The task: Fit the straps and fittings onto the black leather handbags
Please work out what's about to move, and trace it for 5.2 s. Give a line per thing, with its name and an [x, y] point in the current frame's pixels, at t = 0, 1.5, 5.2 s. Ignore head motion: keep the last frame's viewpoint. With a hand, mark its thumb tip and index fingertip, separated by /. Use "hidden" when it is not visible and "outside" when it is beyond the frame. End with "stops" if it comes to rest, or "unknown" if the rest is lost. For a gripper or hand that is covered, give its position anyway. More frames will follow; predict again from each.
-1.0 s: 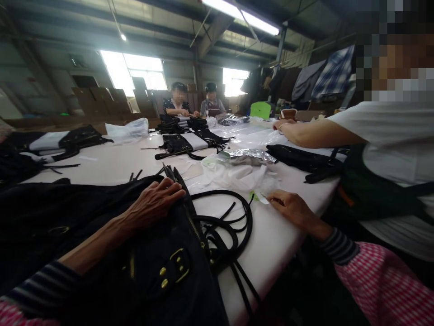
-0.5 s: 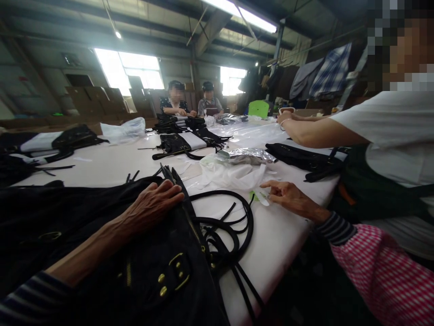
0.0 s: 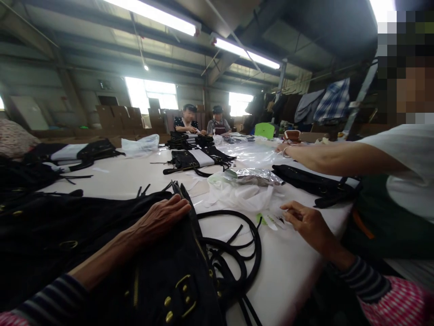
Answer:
black leather handbag with gold buckles: [142, 272] [130, 281] [137, 210]
left hand: [180, 213]/[186, 216] [152, 196]/[153, 198] unknown
right hand: [284, 213]/[281, 211] [186, 221]/[183, 211] [163, 228]/[159, 221]

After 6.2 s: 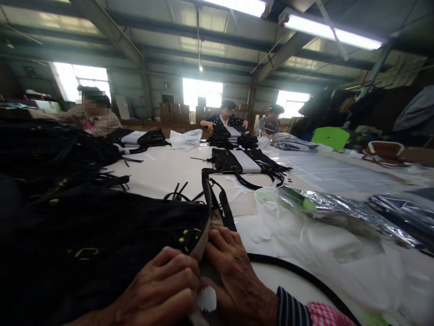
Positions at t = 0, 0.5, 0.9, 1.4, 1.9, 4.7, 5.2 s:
black leather handbag with gold buckles: [129, 254] [130, 277] outside outside outside hidden hidden
small green tag: hidden hidden hidden hidden hidden [369, 308] outside
left hand: [189, 304]/[190, 324] [197, 275]/[205, 295] outside outside unknown
right hand: [194, 277]/[190, 248] [193, 289]/[191, 244] [196, 300]/[197, 235] [202, 272]/[199, 245] [204, 285]/[192, 277] outside outside

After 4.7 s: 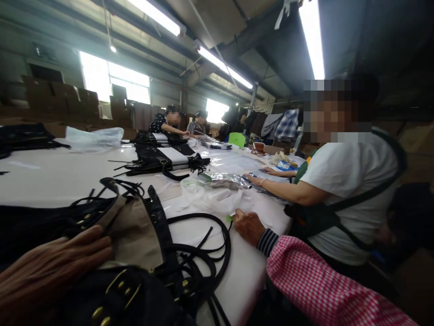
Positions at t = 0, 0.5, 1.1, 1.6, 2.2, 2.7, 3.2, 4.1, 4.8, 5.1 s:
black leather handbag with gold buckles: hidden hidden outside outside outside outside outside [95, 294] [109, 274] [110, 269]
small green tag: [230, 218] [234, 220] [149, 227] hidden hidden hidden hidden hidden hidden hidden
right hand: [240, 219]/[237, 222] [240, 218]/[241, 227] [156, 224]/[162, 228] [119, 237]/[123, 240] [117, 237]/[115, 234] [131, 236]/[123, 236] [141, 213]/[148, 209] [152, 195]/[152, 194] [147, 186]/[147, 175] [139, 180]/[138, 182]

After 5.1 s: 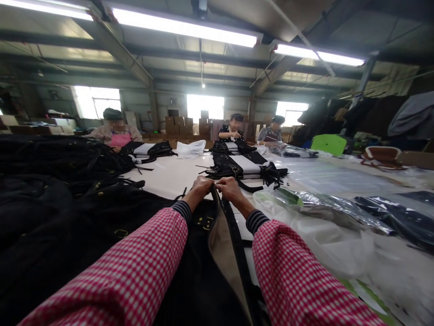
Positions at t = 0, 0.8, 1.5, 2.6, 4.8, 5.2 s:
black leather handbag with gold buckles: [190, 267] [170, 322] outside outside outside outside
left hand: [213, 179]/[211, 184] [214, 183]/[209, 180] [231, 242]/[238, 239] unknown
right hand: [215, 187]/[215, 188] [246, 257]/[245, 264] [269, 292]/[256, 289] outside outside outside

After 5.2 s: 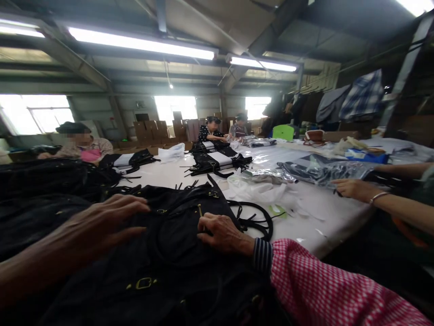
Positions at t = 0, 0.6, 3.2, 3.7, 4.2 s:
black leather handbag with gold buckles: [170, 258] [168, 236] stops
translucent white plastic bag: [254, 188] [265, 187] [241, 179] [244, 180] [249, 183]
left hand: [158, 228]/[166, 215] [255, 189]/[249, 191] [255, 183]/[257, 181] [254, 183]/[254, 179] [242, 181]/[244, 180]
right hand: [199, 238]/[201, 233] [278, 198]/[273, 193] unknown

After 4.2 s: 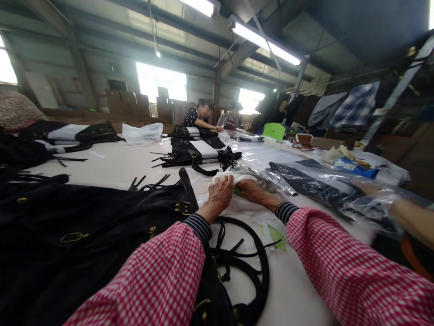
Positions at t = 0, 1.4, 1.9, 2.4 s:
black leather handbag with gold buckles: [115, 244] [115, 244] [115, 244] [108, 298]
translucent white plastic bag: [237, 188] [248, 193] [254, 196] [254, 196]
bunch of green tags: hidden [260, 227] [275, 238] [275, 238]
left hand: [228, 185]/[231, 183] [234, 188]/[236, 178] [243, 222]/[240, 220] [201, 221]/[206, 212]
right hand: [240, 188]/[234, 190] [266, 237]/[252, 219] [316, 242]/[307, 237] [282, 256]/[273, 254]

